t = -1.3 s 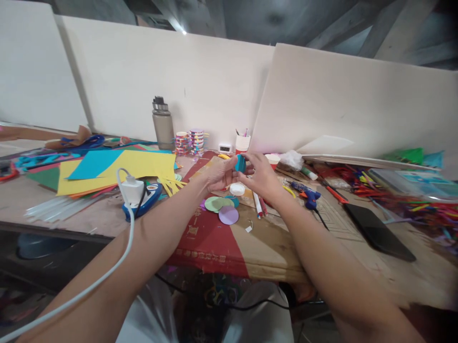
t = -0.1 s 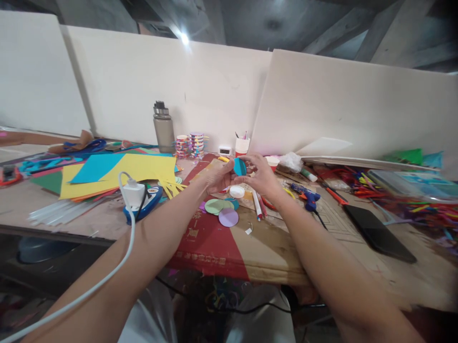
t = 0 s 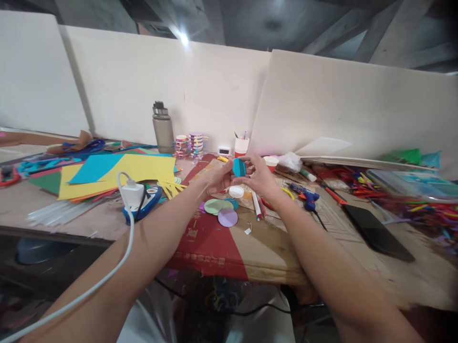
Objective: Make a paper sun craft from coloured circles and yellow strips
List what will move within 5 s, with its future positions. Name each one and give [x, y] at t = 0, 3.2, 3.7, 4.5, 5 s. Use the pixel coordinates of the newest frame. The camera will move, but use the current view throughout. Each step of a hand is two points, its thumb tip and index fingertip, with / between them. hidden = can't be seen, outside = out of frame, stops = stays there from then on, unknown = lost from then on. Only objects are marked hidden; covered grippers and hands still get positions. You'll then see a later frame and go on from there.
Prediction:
blue hot glue gun: [306, 196] hidden [250, 161] [256, 161] [256, 162]
teal and light green paper disc: [239, 168] [228, 165] [230, 167] [235, 167] [234, 166]
left hand: [236, 157]/[243, 165] [227, 169]/[223, 170] [227, 168]/[227, 168] [231, 169]/[231, 169] [231, 170]/[233, 169]

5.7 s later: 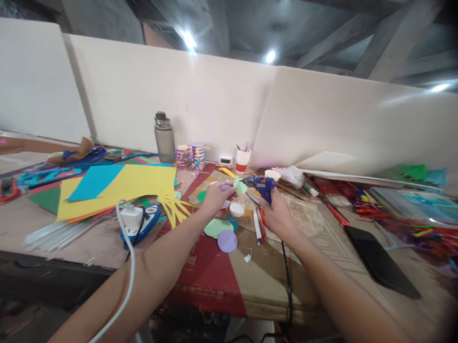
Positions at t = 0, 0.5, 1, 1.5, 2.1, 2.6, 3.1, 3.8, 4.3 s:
teal and light green paper disc: [240, 187] [236, 180] [240, 186] [240, 186] [236, 179] [234, 178] [239, 186] [234, 178] [236, 181]
purple paper circle: [225, 188] [220, 184] [224, 187] [224, 186] [220, 183] [219, 183] [224, 186] [218, 182] [220, 184]
left hand: [236, 189]/[237, 186] [231, 183]/[231, 181] [235, 187]/[237, 186] [235, 187]/[237, 186] [231, 183]/[232, 180] [230, 181]/[230, 179] [234, 186]/[237, 186] [228, 180]/[230, 179] [231, 183]/[233, 183]

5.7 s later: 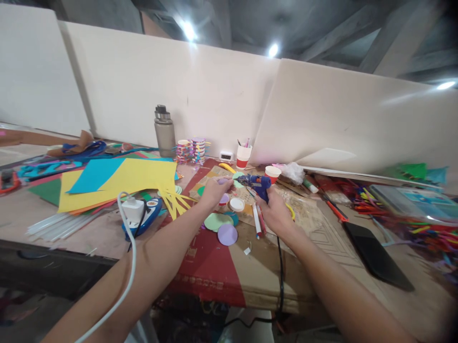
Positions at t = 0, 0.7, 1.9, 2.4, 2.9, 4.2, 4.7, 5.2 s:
blue hot glue gun: [260, 184] [264, 183] [263, 184] [267, 183] [261, 184] [304, 182] [305, 194] [306, 208]
purple paper circle: [223, 181] [223, 180] [218, 177] [221, 179] [220, 179] [222, 188] [225, 190] [227, 192]
left hand: [233, 181]/[236, 181] [234, 180]/[235, 180] [230, 176]/[229, 175] [232, 178]/[233, 179] [231, 178]/[232, 179] [228, 178]/[227, 177] [235, 182]/[232, 181] [238, 182]/[235, 181]
right hand: [258, 196]/[255, 184] [262, 194]/[258, 183] [261, 195]/[258, 184] [263, 191]/[262, 182] [260, 195]/[257, 186] [297, 190]/[296, 191] unknown

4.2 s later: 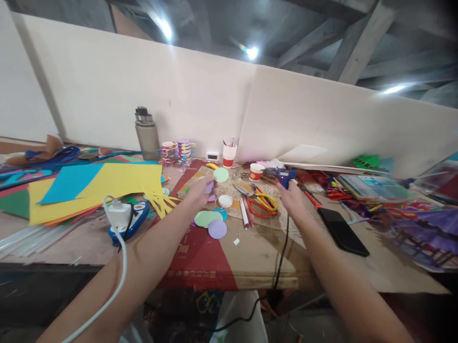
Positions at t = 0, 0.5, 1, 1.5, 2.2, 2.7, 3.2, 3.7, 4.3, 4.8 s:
blue hot glue gun: [283, 176] [284, 187] [286, 198] [291, 201] stops
teal and light green paper disc: [221, 174] [226, 177] [229, 176] [236, 179] [233, 184] [235, 183] [244, 177] [232, 186] [229, 189] [229, 189]
purple paper circle: [210, 188] [213, 189] [215, 191] [221, 193] [221, 193] [223, 194] [223, 191] [223, 188] [223, 190] [230, 187]
left hand: [215, 177]/[214, 177] [222, 181]/[219, 180] [224, 181]/[222, 180] [231, 185]/[229, 184] [230, 182]/[231, 182] [231, 183]/[233, 181] [225, 182]/[231, 181] [216, 169]/[234, 179] [215, 169]/[239, 180] [215, 167]/[238, 176]

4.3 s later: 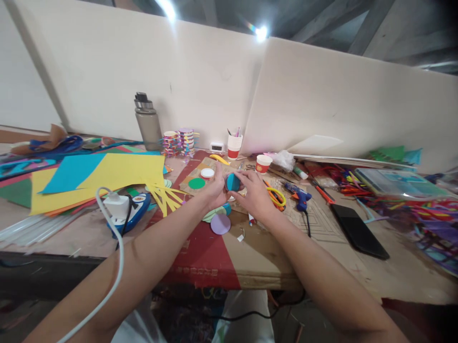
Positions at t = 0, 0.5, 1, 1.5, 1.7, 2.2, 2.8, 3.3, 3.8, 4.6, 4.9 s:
purple paper circle: [226, 183] [234, 180] [242, 176] [244, 179] [241, 180] [242, 182] [247, 180] [254, 177] [246, 186] [243, 184] [243, 183]
left hand: [218, 159]/[244, 172] [219, 158]/[244, 167] [242, 175]/[239, 180] [244, 177]/[241, 180] [245, 181]/[239, 184] [247, 183]/[242, 184] [247, 193]/[243, 190] [221, 164]/[213, 170] [233, 171]/[224, 176] [247, 186]/[240, 189] [246, 186]/[242, 188]
right hand: [232, 192]/[232, 172] [232, 191]/[231, 176] [246, 177]/[245, 182] [244, 178]/[248, 186] [244, 177]/[246, 184] [245, 177]/[246, 184] [251, 175]/[254, 182] [256, 172]/[258, 179] [245, 182]/[250, 183] [243, 186]/[247, 186] [244, 186]/[248, 185]

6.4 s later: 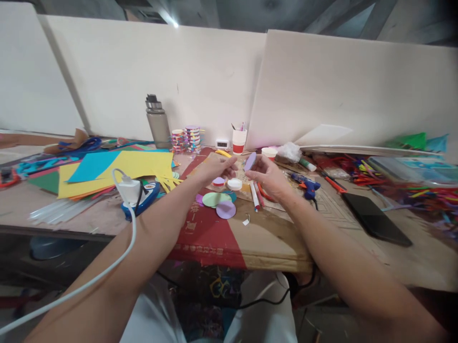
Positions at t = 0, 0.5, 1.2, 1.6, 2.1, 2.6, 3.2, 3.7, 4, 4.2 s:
purple paper circle: [250, 162] [249, 166] hidden hidden hidden hidden hidden [242, 161] [238, 162] hidden
left hand: [240, 161]/[235, 171] [216, 180]/[216, 179] [233, 169]/[233, 165] [242, 168]/[243, 168] [247, 162]/[246, 168] [248, 169]/[249, 165] [243, 154]/[253, 164] [251, 169]/[250, 154] [248, 167]/[244, 157] [241, 152]/[244, 161]
right hand: [244, 174]/[246, 161] [243, 175]/[244, 161] [237, 180]/[239, 163] [241, 179]/[243, 162] [247, 179]/[244, 164] [250, 168]/[248, 168] [249, 164]/[251, 166] [252, 165]/[256, 161] [255, 168]/[257, 161] [255, 169]/[254, 161]

